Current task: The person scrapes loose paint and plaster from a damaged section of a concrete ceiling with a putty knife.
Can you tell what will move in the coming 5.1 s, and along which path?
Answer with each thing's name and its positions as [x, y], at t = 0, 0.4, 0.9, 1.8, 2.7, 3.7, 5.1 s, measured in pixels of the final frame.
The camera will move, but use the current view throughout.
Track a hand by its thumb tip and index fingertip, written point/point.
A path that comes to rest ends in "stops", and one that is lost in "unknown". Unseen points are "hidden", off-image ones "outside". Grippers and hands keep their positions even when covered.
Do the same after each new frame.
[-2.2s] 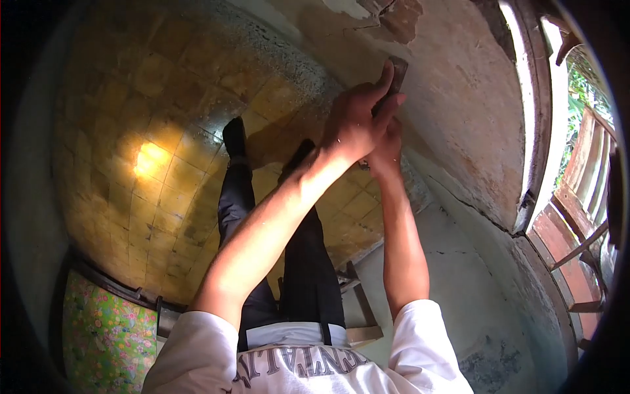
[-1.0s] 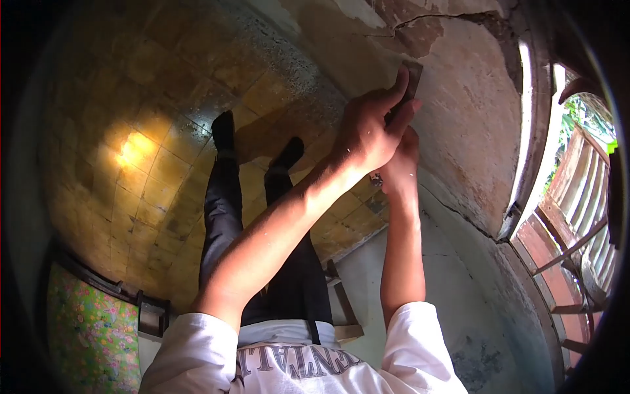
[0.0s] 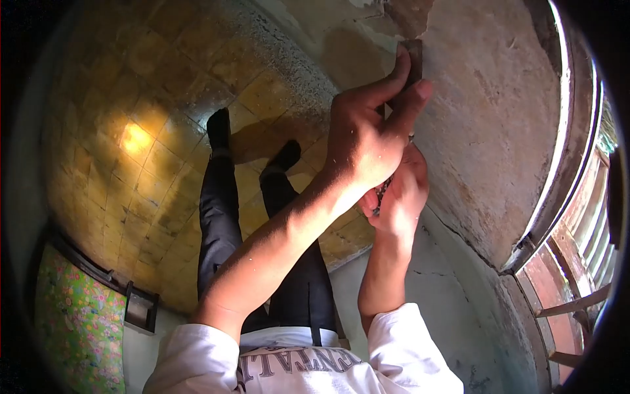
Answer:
putty knife with paint-speckled handle: [401, 113] [399, 119] [380, 94] [405, 128] [401, 131] [415, 142] [390, 136]
left hand: [424, 96]/[408, 60] [424, 93]/[408, 60] [406, 49]/[392, 37] [439, 84]/[421, 59] [429, 77]/[426, 78] [438, 115]/[429, 87] [415, 106]/[408, 88]
right hand: [396, 143]/[373, 145] [398, 140]/[371, 151] [385, 120]/[362, 146] [421, 142]/[379, 169] [409, 141]/[371, 180] [423, 155]/[374, 166] [397, 143]/[362, 147]

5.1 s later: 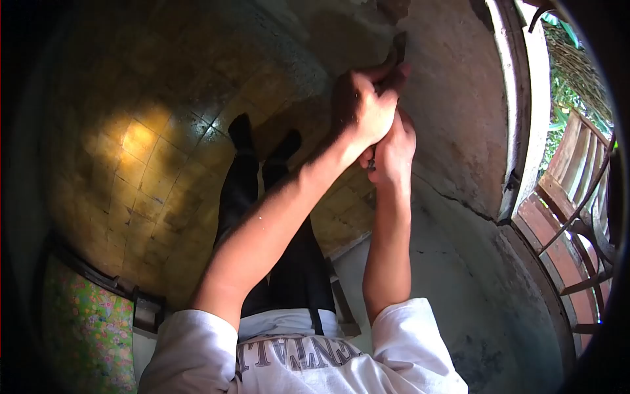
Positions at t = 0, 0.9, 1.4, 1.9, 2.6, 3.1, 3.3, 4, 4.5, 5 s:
putty knife with paint-speckled handle: [388, 97] [369, 166] [369, 154] [378, 207] [397, 227] [420, 199] [428, 193] [429, 174] [421, 160] [422, 153]
left hand: [404, 73]/[397, 62] [367, 147]/[374, 157] [375, 132]/[379, 134] [382, 188]/[379, 194] [404, 227]/[401, 211] [419, 211]/[414, 199] [425, 200]/[422, 188] [426, 168]/[417, 165] [415, 160]/[403, 137] [413, 142]/[404, 143]
right hand: [393, 100]/[367, 106] [371, 165]/[360, 180] [378, 146]/[369, 156] [387, 206]/[374, 217] [405, 228]/[397, 226] [427, 201]/[427, 184] [439, 196]/[440, 180] [439, 175]/[444, 167] [441, 172]/[438, 157] [441, 165]/[439, 154]

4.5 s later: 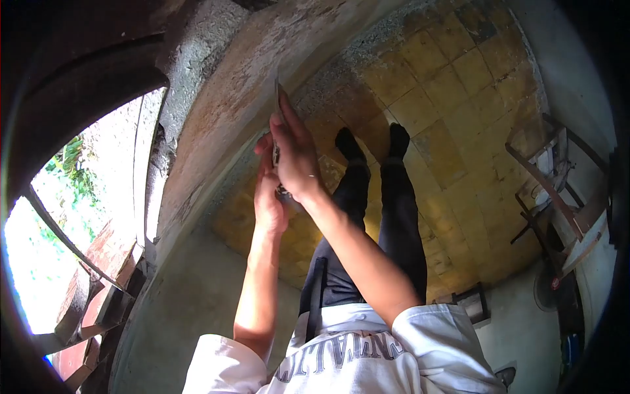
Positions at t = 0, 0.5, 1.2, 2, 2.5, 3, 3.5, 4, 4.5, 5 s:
putty knife with paint-speckled handle: [279, 138] [272, 136] [277, 136] [280, 131] [287, 123] [279, 130] [290, 119] [285, 121] [287, 119] [282, 126]
left hand: [269, 168]/[273, 142] [262, 155]/[278, 142] [275, 155]/[287, 143] [284, 148]/[290, 131] [290, 143]/[293, 126] [282, 149]/[288, 131] [298, 141]/[297, 124] [289, 146]/[292, 128] [292, 144]/[296, 126] [284, 151]/[289, 131]
right hand: [277, 119]/[279, 93] [269, 120]/[275, 92] [277, 118]/[284, 86] [276, 121]/[280, 92] [281, 114]/[285, 86] [274, 121]/[279, 91] [287, 110]/[288, 80] [282, 114]/[284, 84] stops

